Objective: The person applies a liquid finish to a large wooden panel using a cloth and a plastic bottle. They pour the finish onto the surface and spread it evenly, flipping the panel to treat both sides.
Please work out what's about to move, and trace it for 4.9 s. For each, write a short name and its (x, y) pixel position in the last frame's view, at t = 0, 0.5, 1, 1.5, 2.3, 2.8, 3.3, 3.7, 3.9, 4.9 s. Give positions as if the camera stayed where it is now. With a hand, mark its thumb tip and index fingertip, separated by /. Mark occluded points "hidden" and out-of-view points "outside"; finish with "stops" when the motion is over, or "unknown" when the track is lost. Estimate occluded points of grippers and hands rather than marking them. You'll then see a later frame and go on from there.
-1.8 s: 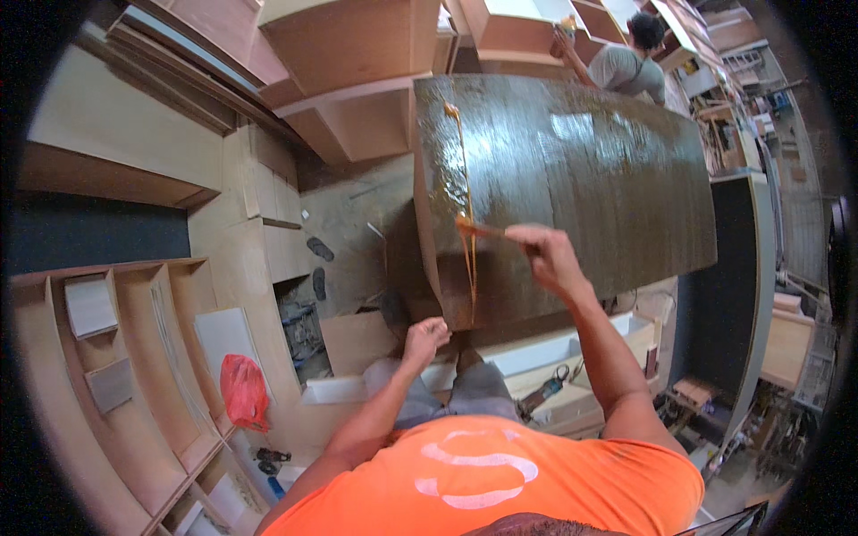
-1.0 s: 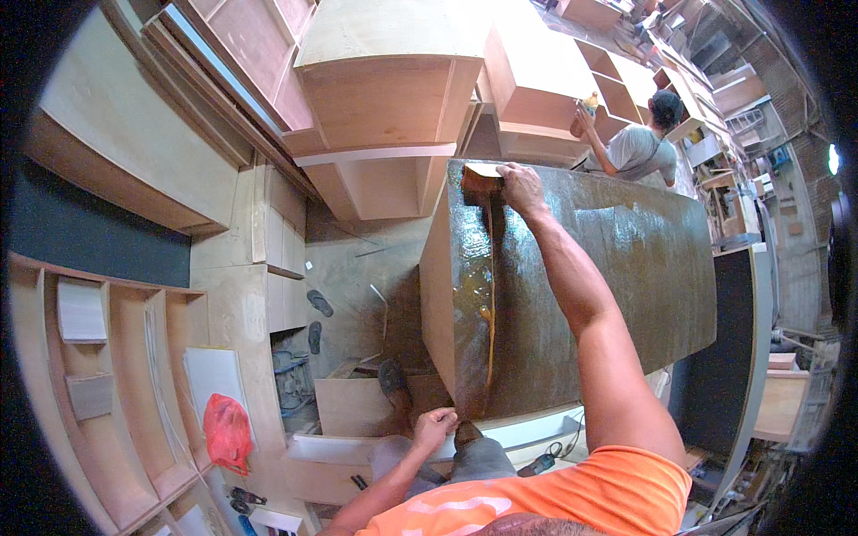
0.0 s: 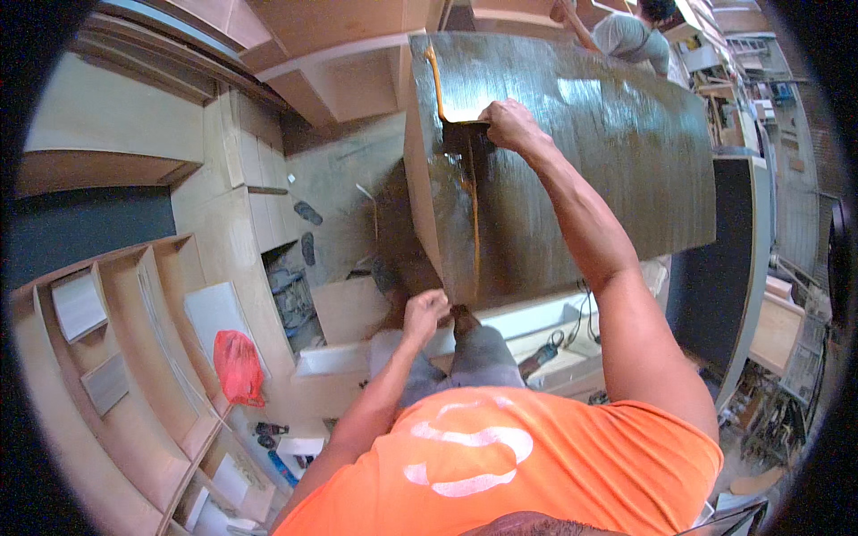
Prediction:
dark laminate sheet: (576, 154) (579, 178) (595, 171) (595, 170) (598, 175) (587, 153) (573, 138) (559, 136) (557, 136) (570, 138)
flat glue spreader: (465, 115) (482, 306) (488, 179) (527, 243) (545, 57) (587, 242) (476, 30) (404, 34) (419, 60) (449, 189)
left hand: (445, 299)/(447, 295) (442, 291)/(442, 286) (440, 279)/(443, 273) (437, 278)/(438, 271) (435, 284)/(432, 279) (442, 286)/(439, 282) (453, 285)/(449, 282) stops
right hand: (495, 126)/(489, 126) (503, 323)/(498, 320) (517, 203)/(509, 188) (540, 271)/(538, 252) (565, 70)/(561, 65) (607, 254)/(596, 244) (484, 39)/(489, 38) (420, 43)/(420, 42) (436, 67)/(438, 66) (464, 196)/(448, 183)

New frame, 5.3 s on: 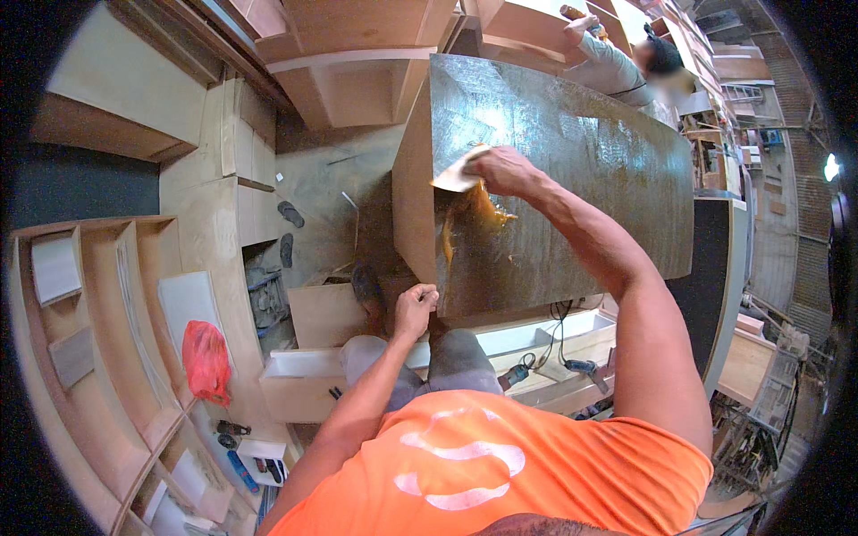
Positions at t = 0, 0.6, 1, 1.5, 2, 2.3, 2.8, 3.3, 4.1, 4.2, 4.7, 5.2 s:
dark laminate sheet: (570, 181) (570, 178) (572, 183) (569, 190) (570, 199) (584, 190) (594, 177) stops
flat glue spreader: (459, 172) (442, 221) (476, 227) (440, 281) (479, 327) (561, 312) (515, 178) (489, 246) (569, 226) (568, 244) (512, 243) (538, 235)
left hand: (436, 293)/(436, 289) (438, 292)/(438, 288) (438, 290)/(438, 286) (398, 247)/(402, 243) (431, 210)/(433, 210) (483, 201)/(486, 202) (369, 272)/(375, 268) (386, 343)/(387, 338) (368, 332)/(369, 325) (358, 330)/(359, 323) (316, 352)/(317, 345) (301, 335)/(302, 328)
right hand: (485, 175)/(469, 172) (467, 242)/(457, 235) (499, 226)/(493, 219) (462, 299)/(457, 292) (496, 343)/(490, 337) (567, 328)/(565, 316) (520, 202)/(520, 191) (505, 263)/(485, 247) (580, 242)/(575, 237) (581, 258)/(576, 250) (507, 270)/(514, 263) (537, 255)/(535, 247)

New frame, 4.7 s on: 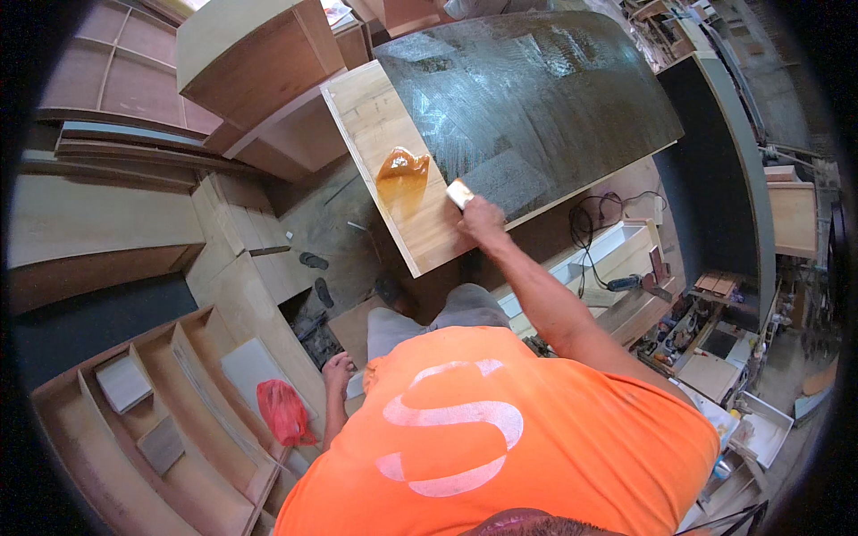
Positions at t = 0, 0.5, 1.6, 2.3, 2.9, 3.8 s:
flat glue spreader: (460, 194) (474, 176) (430, 195) (440, 220) (563, 194) (563, 202)
left hand: (347, 358)/(348, 353) (331, 349)/(331, 343) (294, 394)/(293, 389) (353, 308)/(355, 308) (355, 287)/(355, 292) (409, 296)/(407, 293)
right hand: (466, 220)/(472, 211) (480, 193)/(479, 188) (437, 211)/(445, 209) (432, 236)/(434, 236) (568, 203)/(565, 206) (575, 182)/(570, 187)

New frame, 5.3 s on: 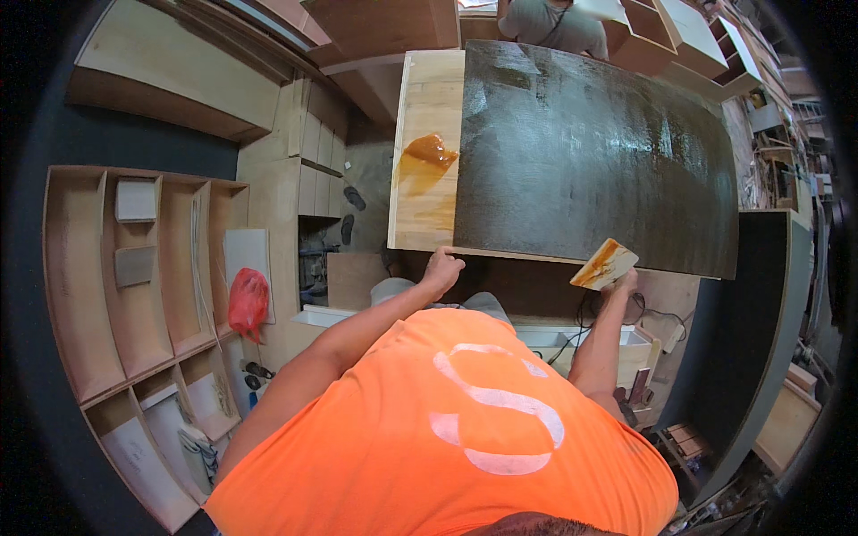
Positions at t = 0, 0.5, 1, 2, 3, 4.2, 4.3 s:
dark laminate sheet: (603, 154) (599, 160) (607, 167) (601, 166) (597, 104) outside outside
flat glue spreader: (605, 265) (621, 257) (637, 255) (671, 278) (779, 249) hidden hidden
left hand: (461, 264)/(449, 251) (455, 263)/(442, 247) (452, 231)/(444, 215) (466, 216)/(444, 208) (410, 154)/(447, 150) (85, 179)/(83, 159) (81, 187)/(78, 168)
right hand: (627, 259)/(618, 254) (639, 254)/(632, 251) (664, 266)/(658, 270) (692, 264)/(681, 259) (807, 215)/(794, 206) unknown

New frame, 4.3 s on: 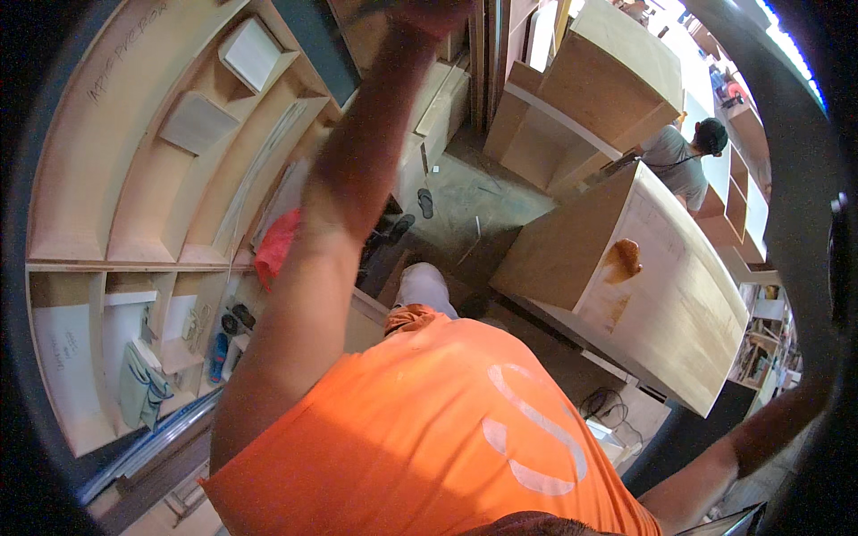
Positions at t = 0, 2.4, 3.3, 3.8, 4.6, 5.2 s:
dark laminate sheet: (798, 174) hidden outside outside outside (571, 6)
flat glue spreader: hidden hidden (712, 23) (736, 36) (656, 101) (607, 121)

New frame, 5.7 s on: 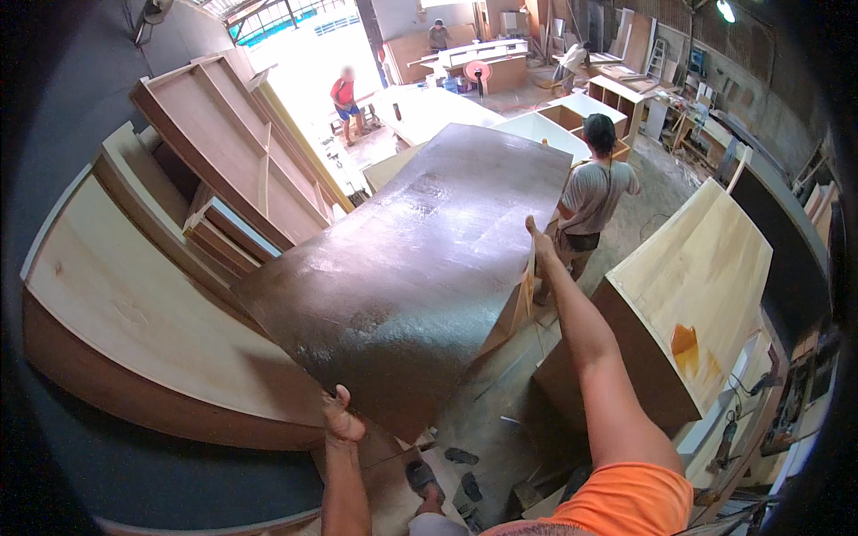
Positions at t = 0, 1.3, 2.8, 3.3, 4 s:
dark laminate sheet: (409, 255) (481, 231) (539, 242) (536, 241) (587, 266)
flat glue spreader: (526, 284) (575, 273) outside outside (629, 501)
left hand: (342, 387)/(337, 363) (482, 323)/(459, 314) (530, 267)/(534, 268) (542, 295)/(539, 294) (640, 504)/(642, 499)
right hand: (530, 216)/(524, 238) (578, 199)/(563, 220) outside outside (648, 498)/(640, 485)

